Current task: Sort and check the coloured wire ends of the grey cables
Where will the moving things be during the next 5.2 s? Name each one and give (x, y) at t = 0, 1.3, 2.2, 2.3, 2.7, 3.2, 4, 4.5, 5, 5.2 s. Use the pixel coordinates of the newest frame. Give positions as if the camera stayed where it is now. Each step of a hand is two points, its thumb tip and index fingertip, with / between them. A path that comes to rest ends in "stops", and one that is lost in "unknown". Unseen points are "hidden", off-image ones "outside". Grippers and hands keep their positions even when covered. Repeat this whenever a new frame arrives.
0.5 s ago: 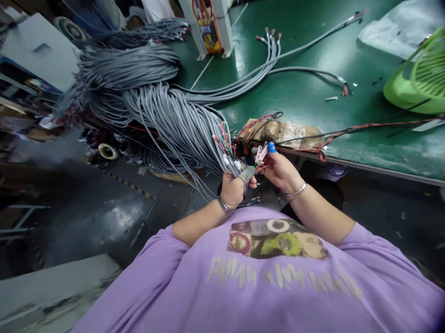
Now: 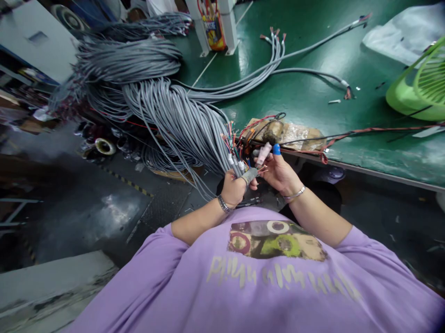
bunch of grey cables with coloured wire ends: (238, 167) (241, 179) (229, 169) (228, 169) (234, 166) (241, 165) (236, 167) (238, 164) (232, 168) (232, 168)
left hand: (259, 167)/(253, 179) (262, 189)/(256, 193) (249, 168)/(246, 178) (249, 168)/(245, 178) (258, 170)/(252, 180) (264, 171)/(254, 180) (258, 171)/(252, 181) (262, 167)/(253, 176) (256, 170)/(250, 180) (255, 169)/(250, 178)
right hand: (276, 139)/(259, 155) (252, 177)/(257, 178) (256, 177)/(261, 180) (263, 170)/(266, 177) (273, 142)/(259, 158) unknown

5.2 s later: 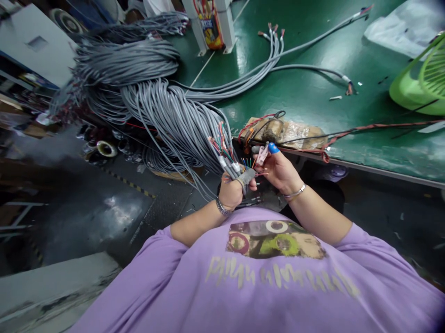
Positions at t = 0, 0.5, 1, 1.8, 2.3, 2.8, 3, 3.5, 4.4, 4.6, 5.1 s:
left hand: (255, 169)/(250, 178) (260, 166)/(254, 176) (256, 172)/(250, 181) (258, 175)/(254, 183) (251, 177)/(251, 187) (250, 174)/(249, 184) (249, 173)/(248, 183) (254, 176)/(250, 185) (260, 169)/(255, 176) (262, 169)/(256, 175) (259, 172)/(254, 179)
right hand: (271, 137)/(259, 151) (272, 137)/(254, 147) (272, 147)/(259, 162) (259, 175)/(259, 172) (250, 174)/(253, 175) (252, 175)/(256, 175) (252, 175)/(256, 176) (262, 168)/(259, 172) (272, 143)/(259, 158) (274, 137)/(254, 151) (280, 137)/(259, 154)

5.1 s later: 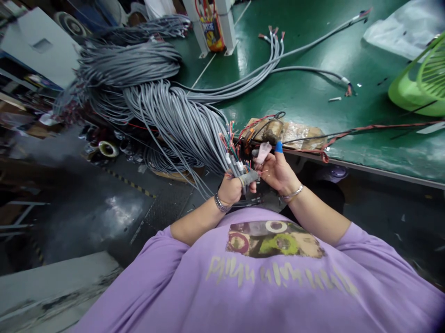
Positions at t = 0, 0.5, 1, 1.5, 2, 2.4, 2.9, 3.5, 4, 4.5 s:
bunch of grey cables with coloured wire ends: (236, 166) (233, 168) (237, 169) (234, 172) (233, 167) (236, 168) (237, 169) (231, 177) (245, 183) (214, 172)
left hand: (259, 172)/(254, 178) (255, 166)/(254, 175) (259, 166)/(257, 176) (256, 170)/(254, 181) (256, 162)/(251, 172) (260, 165)/(253, 172) (259, 168)/(252, 174) (254, 180)/(256, 174) (265, 196)/(258, 180) (238, 181)/(237, 170)
right hand: (280, 137)/(259, 155) (270, 141)/(261, 155) (269, 139)/(258, 151) (277, 140)/(261, 152) (273, 144)/(265, 154) (273, 137)/(259, 151) (278, 140)/(261, 152) (289, 164)/(283, 165) (245, 198)/(248, 181) (257, 191)/(259, 191)

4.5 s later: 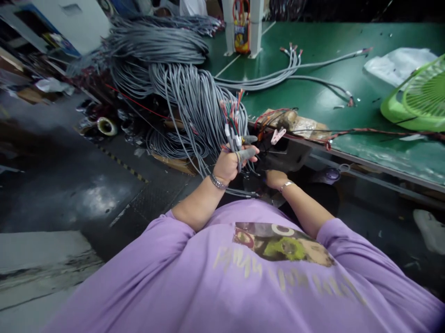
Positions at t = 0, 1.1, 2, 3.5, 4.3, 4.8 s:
bunch of grey cables with coloured wire ends: (235, 142) (258, 157) (226, 142) (248, 151) (251, 156) (246, 150)
left hand: (257, 150)/(254, 146) (267, 173)/(269, 165) (242, 140)/(235, 156) (264, 155)/(260, 164) (266, 159)/(259, 168) (266, 153)/(262, 164)
right hand: (260, 180)/(262, 181) (262, 163)/(263, 162) (284, 163)/(281, 159) (266, 152)/(269, 157) stops

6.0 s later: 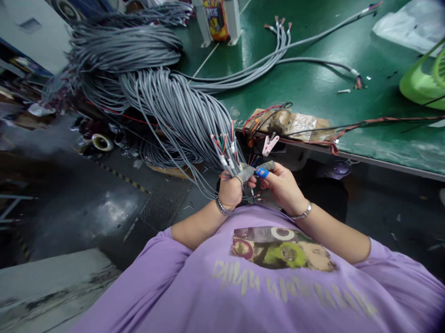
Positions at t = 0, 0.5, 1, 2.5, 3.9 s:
bunch of grey cables with coloured wire ends: (232, 166) (234, 166) (233, 159) (240, 159) (239, 159)
left hand: (255, 167)/(252, 173) (256, 169)/(253, 176) (256, 168)/(250, 176) (264, 165)/(260, 175) (266, 160)/(260, 171)
right hand: (256, 170)/(261, 172) (257, 165)/(263, 166) (283, 144)/(272, 158) (275, 131)/(264, 142) (279, 130)/(266, 144)

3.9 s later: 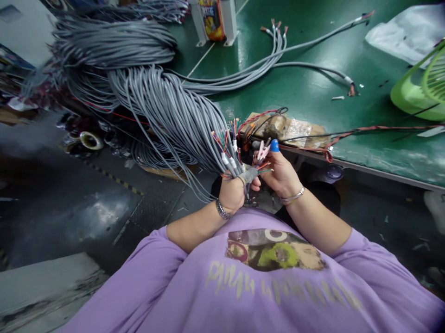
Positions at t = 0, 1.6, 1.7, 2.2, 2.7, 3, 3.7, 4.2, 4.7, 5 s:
bunch of grey cables with coloured wire ends: (234, 165) (236, 163) (236, 163) (232, 167) (231, 168) (233, 164) (232, 166) (235, 174) (232, 172) (233, 171)
left hand: (260, 167)/(255, 177) (262, 165)/(255, 175) (262, 165)/(255, 176) (258, 168)/(253, 179) (258, 168)/(254, 178) (259, 165)/(254, 175) (256, 167)/(253, 180) (257, 176)/(254, 184) stops

